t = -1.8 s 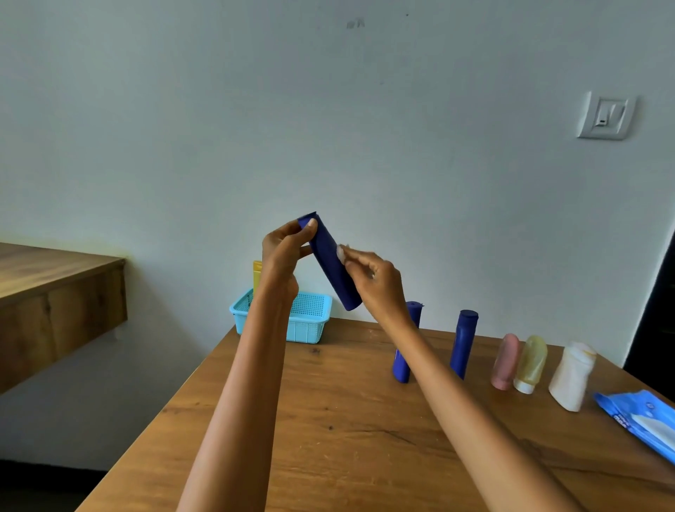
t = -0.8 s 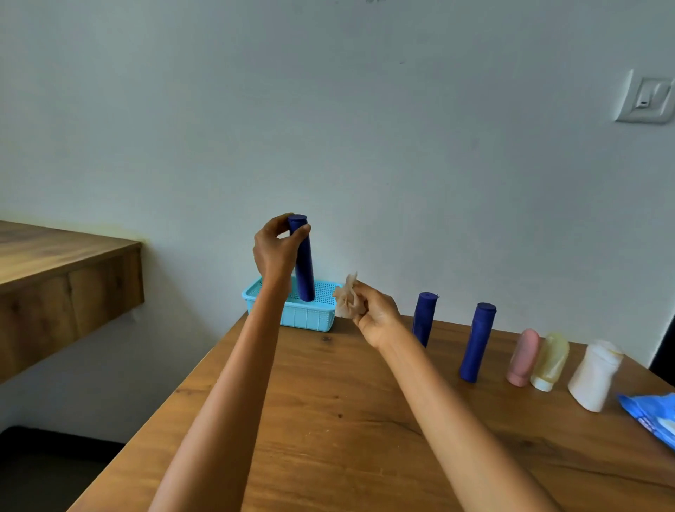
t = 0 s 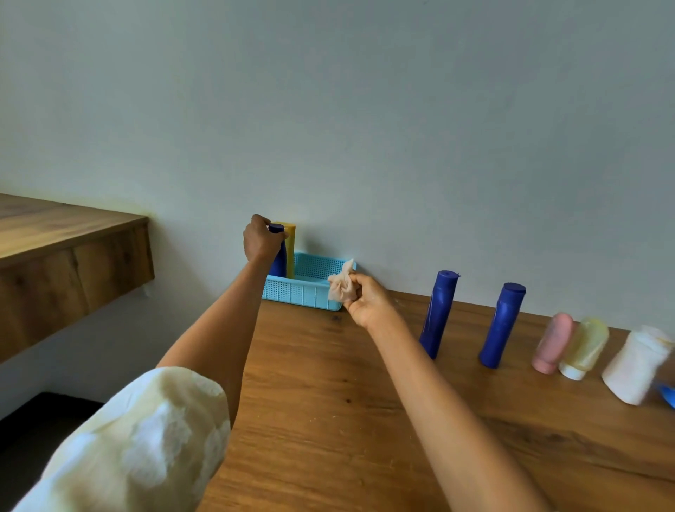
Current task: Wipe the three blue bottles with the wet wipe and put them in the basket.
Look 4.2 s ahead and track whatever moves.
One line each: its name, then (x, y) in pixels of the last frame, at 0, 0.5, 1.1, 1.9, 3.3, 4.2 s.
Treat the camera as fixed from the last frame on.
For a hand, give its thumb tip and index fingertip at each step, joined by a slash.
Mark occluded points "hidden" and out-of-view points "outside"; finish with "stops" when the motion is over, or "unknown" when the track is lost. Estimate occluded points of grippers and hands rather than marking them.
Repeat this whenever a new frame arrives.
dark blue bottle: (438, 315) (438, 315) (456, 321) (466, 235) (435, 238) (433, 255)
crumpled white wet wipe: (343, 283) (356, 268) (478, 230) (444, 206) (434, 242) (425, 256)
left hand: (286, 233)/(270, 226) (292, 231)/(283, 226) (454, 289)/(441, 268) (432, 212)/(441, 194) (396, 199)/(394, 189) (402, 211)/(399, 202)
right hand: (346, 279)/(339, 277) (359, 263)/(352, 256) (486, 221)/(478, 218) (449, 216)/(445, 192) (431, 257)/(436, 232) (422, 269)/(427, 246)

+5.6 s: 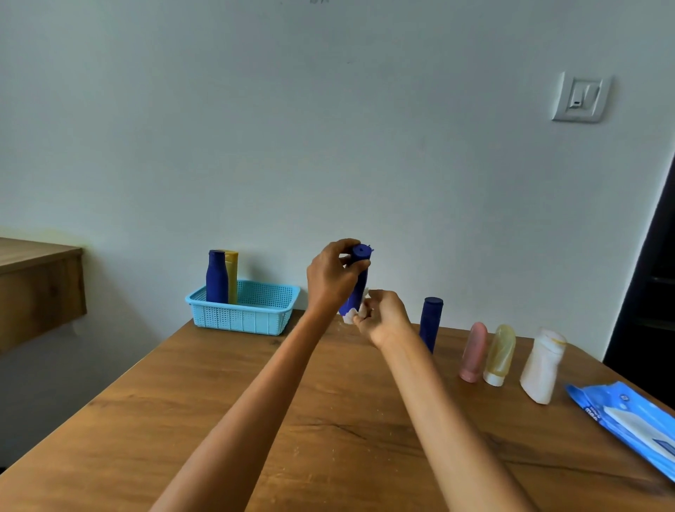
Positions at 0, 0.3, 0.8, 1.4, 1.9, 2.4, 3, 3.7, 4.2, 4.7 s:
dark blue bottle: (356, 283) (345, 290) (355, 304) (357, 293) (340, 268) (330, 265) (331, 265) (335, 272) (331, 261) (341, 278)
crumpled white wet wipe: (353, 315) (361, 270) (367, 267) (372, 257) (348, 244) (335, 255) (338, 245) (347, 260) (353, 276) (350, 258)
left hand: (366, 260)/(359, 244) (354, 253)/(347, 245) (355, 266)/(355, 265) (354, 252)/(357, 256) (344, 243)/(340, 242) (331, 242)/(328, 242) (330, 238)/(324, 235) (331, 246)/(325, 243) (322, 234)/(310, 231) (335, 244)/(329, 239)
right hand: (366, 304)/(356, 294) (362, 285)/(352, 265) (363, 271)/(360, 265) (370, 263)/(372, 249) (346, 263)/(346, 235) (332, 279)/(332, 250) (321, 278)/(332, 237) (341, 279)/(350, 251) (336, 307)/(355, 270) (357, 273)/(349, 258)

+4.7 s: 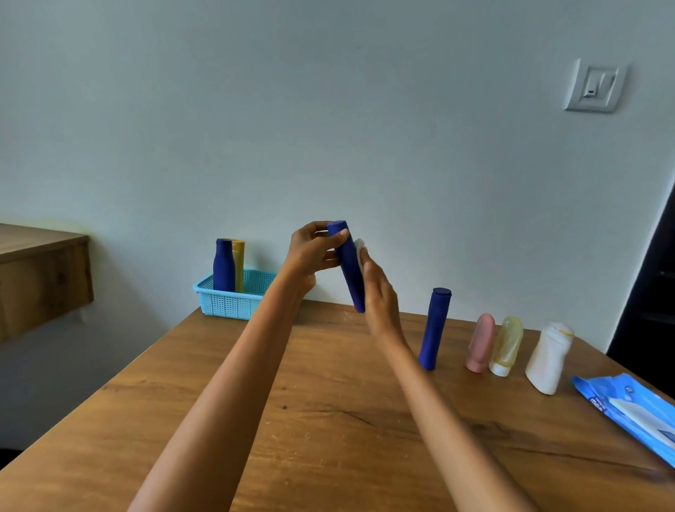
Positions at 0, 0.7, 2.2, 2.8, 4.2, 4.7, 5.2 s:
dark blue bottle: (350, 267) (356, 264) (354, 280) (367, 287) (351, 268) (361, 293) (356, 278)
crumpled white wet wipe: (360, 247) (371, 300) (357, 245) (381, 255) (374, 301) (379, 281) (371, 300)
left hand: (345, 233)/(338, 228) (360, 236)/(347, 223) (349, 245)/(351, 244) (366, 250)/(373, 242) (352, 241)/(345, 228) (369, 270)/(372, 254) (354, 250)/(354, 237)
right hand: (367, 262)/(358, 247) (379, 290)/(371, 285) (366, 253)/(365, 245) (385, 251)/(384, 242) (382, 297)/(376, 298) (382, 270)/(375, 260) (372, 290)/(365, 286)

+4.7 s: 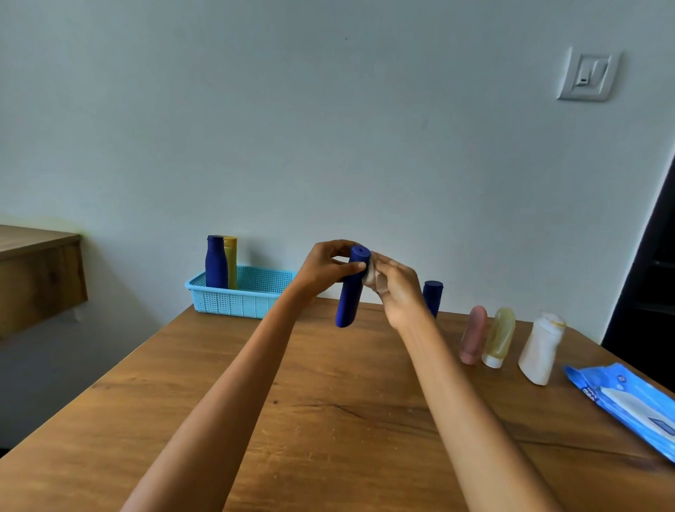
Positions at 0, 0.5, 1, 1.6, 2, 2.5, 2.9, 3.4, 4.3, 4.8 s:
dark blue bottle: (352, 287) (347, 272) (299, 255) (214, 255) (207, 266) stops
dark blue bottle: (431, 304) (431, 304) (431, 304) (431, 304) (431, 304) (431, 304) (431, 304) (429, 322) (380, 274) (379, 274)
crumpled white wet wipe: (370, 274) (363, 294) (347, 303) (313, 286) (318, 284) (312, 283) (346, 255) (442, 248) (375, 246) (375, 250)
left hand: (360, 264)/(362, 248) (344, 244)/(344, 231) (296, 228)/(285, 216) (220, 222)/(197, 221) (215, 236)/(189, 233) (224, 242)/(184, 243) (291, 246)/(279, 242) (433, 297)/(424, 281) (368, 242)/(378, 242) (369, 241)/(377, 243)
right hand: (373, 263)/(366, 254) (363, 284)/(357, 281) (349, 295)/(341, 293) (319, 289)/(312, 279) (323, 284)/(318, 274) (319, 285)/(311, 275) (349, 267)/(338, 252) (446, 257)/(441, 242) (380, 254)/(374, 243) (382, 262)/(377, 243)

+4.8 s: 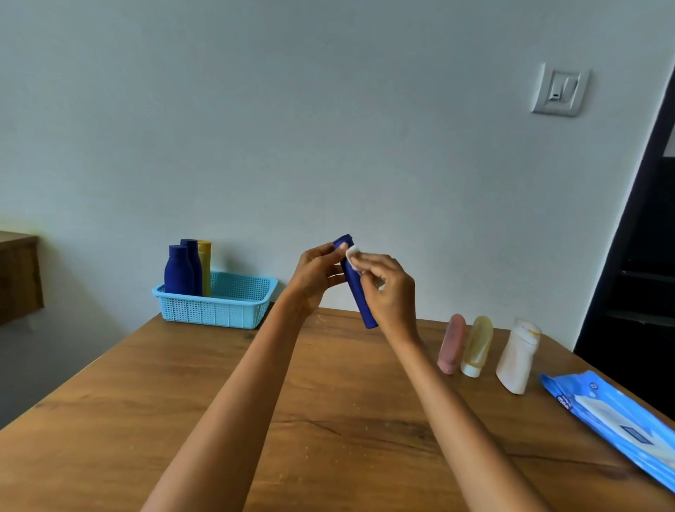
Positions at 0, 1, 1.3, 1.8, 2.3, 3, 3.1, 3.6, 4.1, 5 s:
dark blue bottle: (356, 282) (335, 274) (345, 285) (325, 274) (347, 291) (345, 274) (348, 275) (347, 297) (347, 312) (349, 309)
crumpled white wet wipe: (353, 257) (363, 298) (345, 268) (343, 293) (344, 265) (366, 313) (368, 315) (358, 305) (369, 295) (357, 287)
left hand: (348, 248)/(356, 250) (319, 242)/(324, 245) (340, 249)/(342, 253) (318, 242)/(310, 246) (344, 252)/(345, 256) (335, 243)/(330, 239) (341, 246)/(335, 240) (356, 268)/(342, 258) (359, 281)/(336, 275) (352, 273)/(343, 275)
right hand: (360, 269)/(355, 250) (370, 301)/(363, 288) (352, 274)/(347, 253) (348, 317)/(345, 289) (350, 282)/(348, 253) (363, 292)/(353, 287) (364, 298)/(355, 293) (363, 304)/(350, 292) (372, 313)/(368, 287) (357, 287)/(353, 278)

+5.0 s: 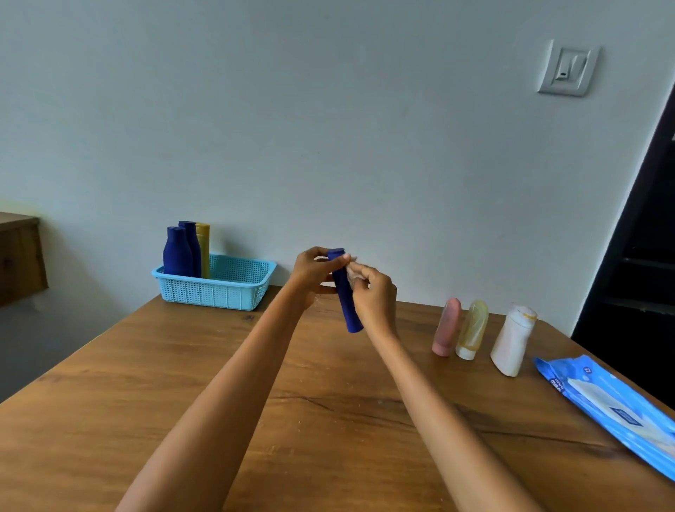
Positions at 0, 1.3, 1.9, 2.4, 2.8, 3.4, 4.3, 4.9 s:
dark blue bottle: (345, 291) (333, 264) (366, 299) (356, 284) (334, 267) (336, 270) (365, 279) (360, 267)
crumpled white wet wipe: (353, 269) (340, 272) (377, 279) (359, 269) (368, 298) (356, 285) (375, 263) (368, 298)
left hand: (349, 256)/(339, 258) (333, 231)/(323, 238) (371, 261)/(360, 268) (358, 244)/(350, 256) (327, 231)/(318, 242) (331, 234)/(321, 248) (361, 240)/(361, 244) (358, 237)/(347, 231)
right hand: (353, 269)/(350, 261) (343, 277)/(341, 254) (381, 276)/(380, 259) (361, 260)/(361, 260) (366, 285)/(370, 289) (356, 286)/(361, 276) (377, 260)/(373, 261) (373, 290)/(368, 298)

